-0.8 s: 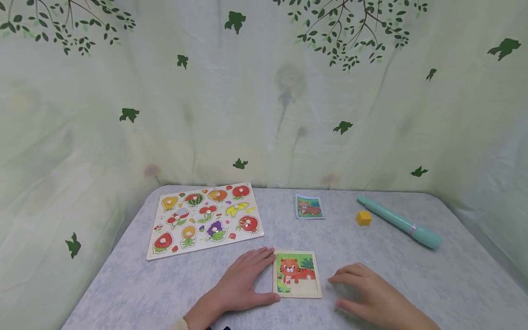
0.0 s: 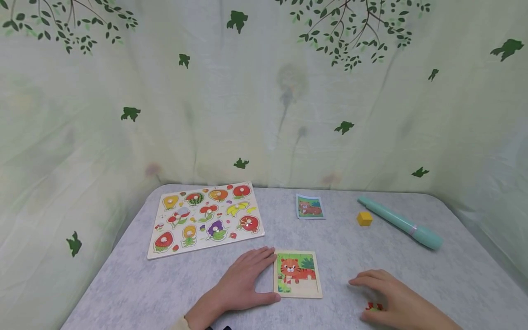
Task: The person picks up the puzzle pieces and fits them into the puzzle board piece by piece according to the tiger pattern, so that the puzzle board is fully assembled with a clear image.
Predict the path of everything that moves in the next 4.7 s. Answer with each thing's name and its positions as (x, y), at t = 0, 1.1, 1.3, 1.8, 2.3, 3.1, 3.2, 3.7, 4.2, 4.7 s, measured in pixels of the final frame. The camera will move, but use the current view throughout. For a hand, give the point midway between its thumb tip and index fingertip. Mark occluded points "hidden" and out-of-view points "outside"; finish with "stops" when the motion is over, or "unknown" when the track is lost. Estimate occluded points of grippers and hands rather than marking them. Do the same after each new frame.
green and orange jigsaw piece (tiger front paws): (375, 307) (375, 307) (375, 309) (374, 308) (372, 309) (373, 310) (373, 310) (371, 303) (366, 297) (356, 288)
right hand: (345, 301) (368, 307) (369, 306) (365, 307) (365, 306) (364, 309) (364, 308) (364, 303) (359, 296) (349, 288)

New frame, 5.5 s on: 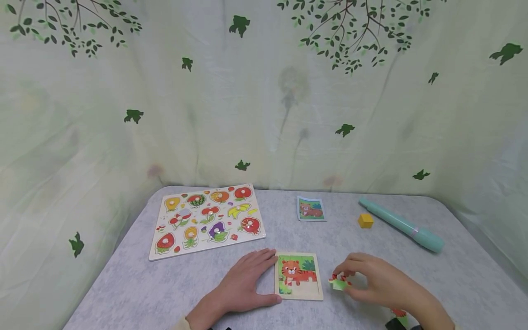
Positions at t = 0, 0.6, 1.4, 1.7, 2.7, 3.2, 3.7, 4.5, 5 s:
green and orange jigsaw piece (tiger front paws): (338, 283) (325, 283) (311, 282) (306, 282) (297, 287) stops
right hand: (330, 283) (316, 283) (302, 282) (299, 283) (292, 291) (291, 290) (291, 290) (293, 287) (303, 286)

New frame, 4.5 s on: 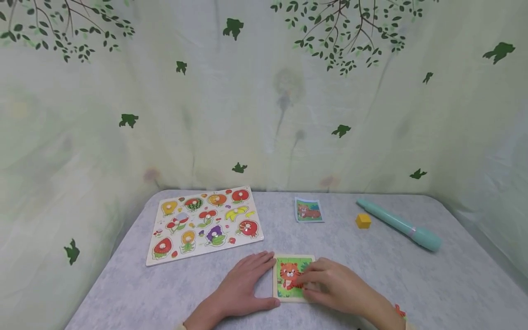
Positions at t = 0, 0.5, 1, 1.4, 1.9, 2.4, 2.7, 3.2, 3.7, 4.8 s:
orange and green jigsaw corner piece (tiger hind legs): (400, 313) (400, 313) (400, 313) (400, 313) (400, 313) (400, 313) (400, 313) (400, 313) (400, 313) (391, 301)
right hand: (291, 290) (301, 289) (317, 290) (330, 289) (345, 285) (356, 287) (363, 289) (374, 296) (380, 305) (377, 301)

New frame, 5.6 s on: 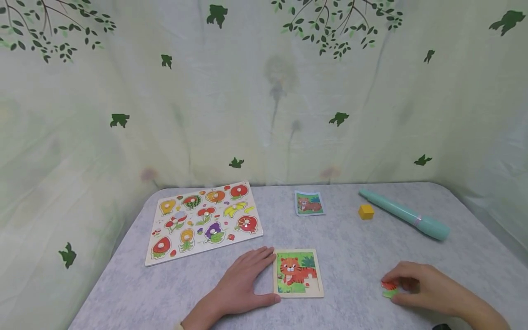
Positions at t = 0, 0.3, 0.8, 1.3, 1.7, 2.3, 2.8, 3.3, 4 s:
orange and green jigsaw corner piece (tiger hind legs): (389, 290) (384, 284) (372, 278) (364, 272) (351, 266) (326, 270) (313, 283) (311, 284) hidden
right hand: (380, 289) (374, 285) (362, 280) (354, 274) (341, 268) (317, 272) (304, 283) (302, 286) unknown

